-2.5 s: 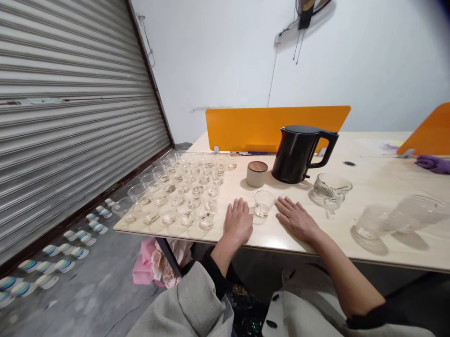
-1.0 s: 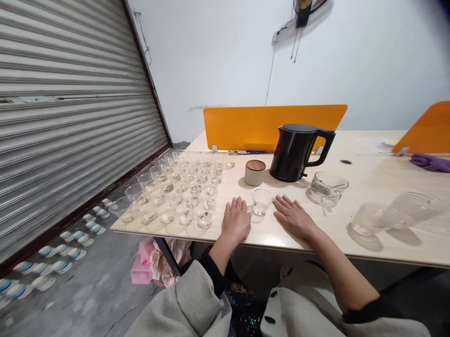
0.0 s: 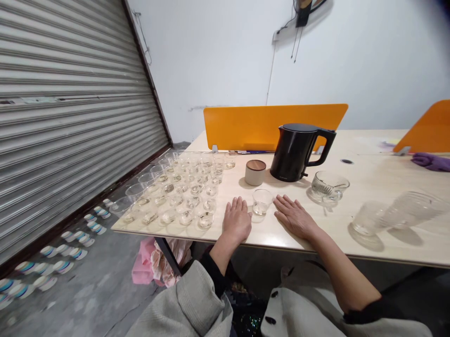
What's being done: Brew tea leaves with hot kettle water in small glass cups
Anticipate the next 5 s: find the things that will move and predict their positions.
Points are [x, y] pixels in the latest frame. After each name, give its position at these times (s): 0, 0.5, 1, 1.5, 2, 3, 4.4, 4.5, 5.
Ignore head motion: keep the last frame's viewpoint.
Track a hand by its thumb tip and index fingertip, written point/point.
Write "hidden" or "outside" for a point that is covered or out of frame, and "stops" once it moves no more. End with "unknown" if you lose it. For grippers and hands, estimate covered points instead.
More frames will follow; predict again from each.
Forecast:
small clear cup of tea: [261, 203] [261, 203] [261, 203] [261, 203] [261, 203] [256, 180] [232, 166] stops

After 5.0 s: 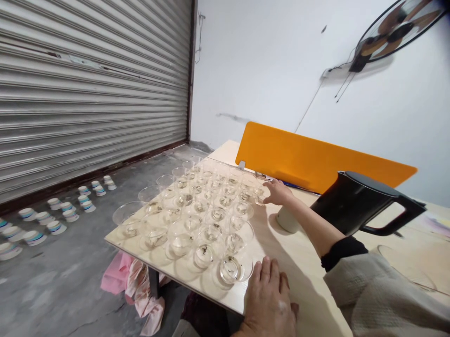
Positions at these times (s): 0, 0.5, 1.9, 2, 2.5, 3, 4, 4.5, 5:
small clear cup: hidden hidden outside outside outside [313, 266] [310, 264] stops
beige ceramic tea canister: [287, 220] [287, 220] [287, 220] [287, 220] [287, 220] [287, 220] [290, 218] [309, 226] [358, 321]
round wooden lid: [300, 211] [300, 211] [300, 211] [300, 211] [300, 211] [300, 211] [299, 209] [319, 217] [387, 320]
left hand: [300, 302]/[283, 271] [300, 304]/[284, 272] [282, 305]/[278, 281] [282, 305]/[278, 281] [284, 301]/[280, 279] [285, 301]/[281, 276] [287, 302]/[283, 275] [288, 302]/[283, 274] outside/[329, 292]
right hand: [264, 201]/[263, 185] [267, 199]/[264, 181] outside outside outside [320, 277]/[314, 273] [294, 215]/[303, 197] [308, 220]/[317, 206] [368, 321]/[373, 282]

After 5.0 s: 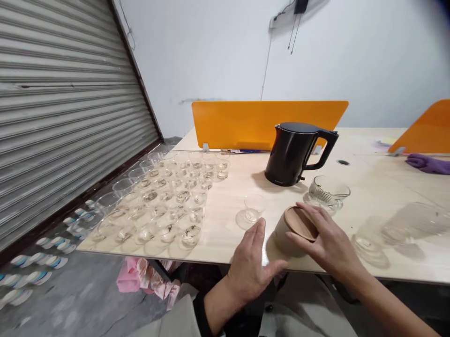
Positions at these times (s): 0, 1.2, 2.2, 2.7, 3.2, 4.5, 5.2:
beige ceramic tea canister: [292, 233] [266, 242] [262, 238] [264, 238] stops
round wooden lid: [300, 224] [272, 233] [310, 233] stops
long gold spoon: [335, 194] [335, 194] [335, 194] [332, 195] hidden [291, 210] [289, 198]
left hand: [283, 261]/[265, 221] [280, 252]/[263, 218] [275, 255]/[254, 218] stops
right hand: [289, 229]/[295, 202] [263, 239]/[265, 210] [332, 217]/[345, 204] [340, 192]/[336, 194] unknown

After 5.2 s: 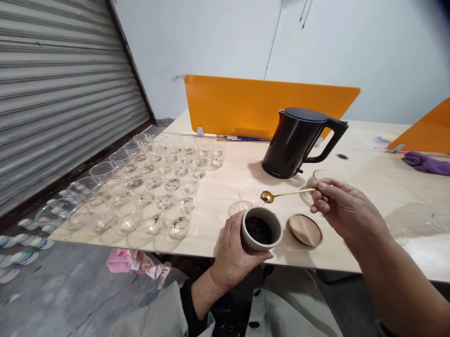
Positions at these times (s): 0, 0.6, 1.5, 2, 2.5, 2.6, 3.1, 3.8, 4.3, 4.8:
beige ceramic tea canister: [260, 232] [261, 232] [260, 232] [260, 231] [261, 232] [261, 233] [261, 234] [252, 238] [259, 238] [264, 163]
round wooden lid: [305, 230] [305, 230] [305, 230] [305, 230] [305, 230] [305, 230] [302, 229] [257, 230] [270, 230] [271, 148]
long gold spoon: [290, 194] [273, 191] [355, 184] [335, 193] stops
left hand: [269, 252]/[250, 212] [271, 252]/[249, 212] [266, 250]/[249, 213] [267, 249]/[249, 213] [272, 252]/[251, 213] [274, 253]/[251, 214] [270, 253]/[250, 214] [271, 250]/[250, 214] [269, 260]/[247, 215] [239, 230]/[238, 217]
right hand: [315, 181]/[315, 185] [295, 196]/[287, 194] [379, 187]/[371, 186] [347, 189]/[339, 191] [276, 246]/[285, 209] [269, 250]/[281, 209] [290, 230]/[296, 210] [243, 246]/[248, 207] [259, 239]/[259, 207] [259, 156]/[266, 137]

